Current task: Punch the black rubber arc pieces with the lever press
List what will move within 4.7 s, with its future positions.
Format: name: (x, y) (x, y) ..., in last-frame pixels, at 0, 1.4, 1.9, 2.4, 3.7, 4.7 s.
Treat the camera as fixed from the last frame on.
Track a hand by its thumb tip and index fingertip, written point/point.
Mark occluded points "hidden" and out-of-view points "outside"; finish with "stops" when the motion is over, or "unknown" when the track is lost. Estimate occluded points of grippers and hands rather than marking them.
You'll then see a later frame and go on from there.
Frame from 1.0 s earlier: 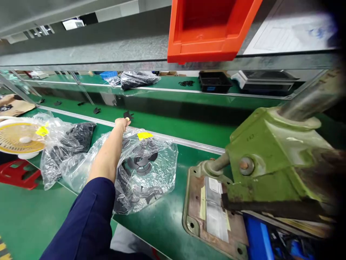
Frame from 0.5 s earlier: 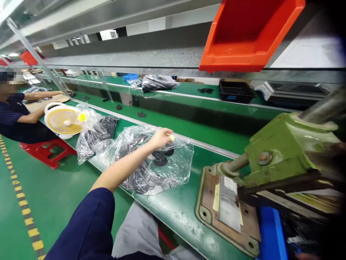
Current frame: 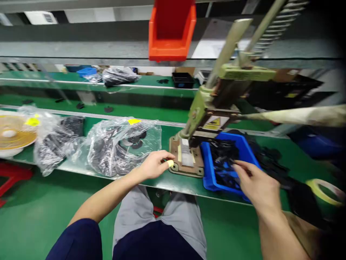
small black plastic clip: hidden hidden hidden hidden (204, 176) (194, 148)

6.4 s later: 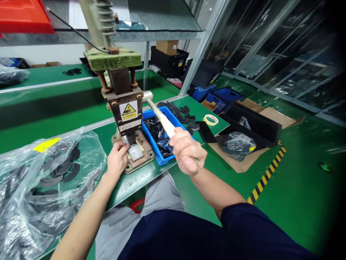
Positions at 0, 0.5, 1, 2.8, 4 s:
black rubber arc piece: (75, 153) (69, 159) (77, 155) (121, 151) (123, 146)
left hand: (125, 150)/(130, 146) (77, 171)/(74, 170) (84, 161)/(82, 162) (124, 149)/(122, 146) (70, 168)/(69, 164)

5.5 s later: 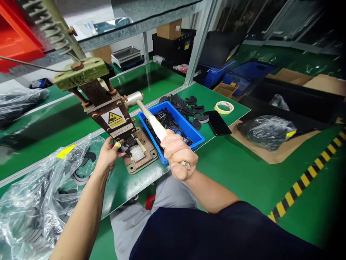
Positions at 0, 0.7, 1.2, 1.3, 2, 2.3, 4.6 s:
tape-wrapped press lever: hidden (158, 128) (158, 128) (158, 128) (158, 128) (157, 126) (154, 74)
black rubber arc piece: (126, 147) (128, 148) (128, 150) (128, 151) (130, 151) (129, 148) (131, 173)
black rubber arc piece: (121, 147) (126, 151) (127, 154) (128, 154) (129, 153) (129, 151) (131, 170)
left hand: (123, 146)/(118, 139) (129, 149)/(123, 145) (126, 150)/(126, 144) (126, 150)/(127, 145) (131, 149)/(128, 145) (127, 148)/(123, 146) (124, 183)/(120, 174)

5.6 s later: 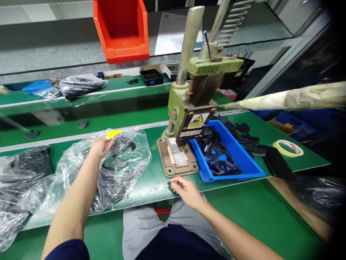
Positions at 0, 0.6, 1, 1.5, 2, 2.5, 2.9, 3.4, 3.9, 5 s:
tape-wrapped press lever: (289, 99) (289, 99) (289, 99) (289, 99) (289, 99) (289, 99) (289, 99) (289, 99) (289, 99) (244, 140)
small black plastic clip: hidden hidden hidden (224, 158) (217, 194) (207, 202) (205, 199) (211, 197) (183, 147) (177, 149)
right hand: (171, 184)/(169, 184) (198, 181)/(193, 179) (211, 163)/(211, 157) (219, 155)/(219, 154) (211, 186)/(201, 187) (199, 206)/(196, 200) (200, 202)/(195, 196) (206, 195)/(195, 196) (216, 191)/(211, 195) (294, 193)/(261, 180)

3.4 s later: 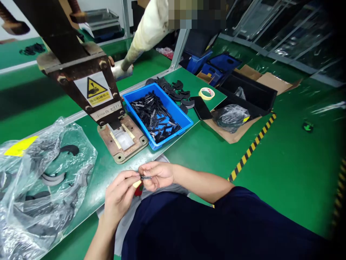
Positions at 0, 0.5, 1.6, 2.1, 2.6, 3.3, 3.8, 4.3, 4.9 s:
tape-wrapped press lever: (147, 32) (147, 32) (156, 104) (153, 106) (147, 108) (148, 109) (146, 109) (149, 107) (153, 106)
small black plastic clip: (144, 177) (116, 131) (113, 136) (117, 131) (117, 131) hidden hidden hidden hidden
black rubber arc piece: (69, 149) (69, 149) (69, 149) (73, 149) (83, 137) (110, 140) (109, 142) (110, 138) (110, 138)
left hand: (134, 182)/(139, 179) (112, 137)/(115, 136) (111, 145)/(118, 136) (64, 153)/(73, 147) (91, 142)/(86, 140) (114, 140)/(107, 140) (113, 140)/(109, 138) (77, 151)/(74, 152) (85, 182)/(81, 179)
right hand: (144, 173)/(142, 174) (154, 163)/(155, 165) (187, 151)/(168, 145) (179, 150)/(165, 142) (179, 152)/(166, 140) (180, 151)/(171, 140) (181, 151)/(171, 141) unknown

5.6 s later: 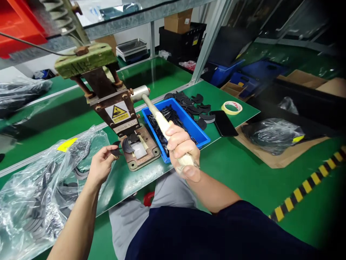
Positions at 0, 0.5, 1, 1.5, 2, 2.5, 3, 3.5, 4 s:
tape-wrapped press lever: (163, 123) (166, 121) (169, 121) (168, 119) (166, 118) (167, 54) (169, 66) stops
black rubber arc piece: (126, 145) (126, 145) (129, 147) (130, 146) (130, 145) (129, 147) (132, 172) (142, 191) (132, 174)
black rubber arc piece: (116, 149) (127, 146) (131, 149) (131, 148) (130, 147) (125, 151) (125, 181) (133, 205) (122, 190)
left hand: (118, 154)/(116, 148) (130, 144)/(124, 141) (132, 145)/(125, 141) unknown
right hand: (180, 169)/(172, 157) (182, 171)/(176, 161) (183, 171)/(177, 160) (183, 169)/(178, 160) (181, 169)/(176, 160) (172, 108)/(166, 69) (128, 186)/(132, 190) (128, 207)/(134, 206) (125, 202)/(124, 202)

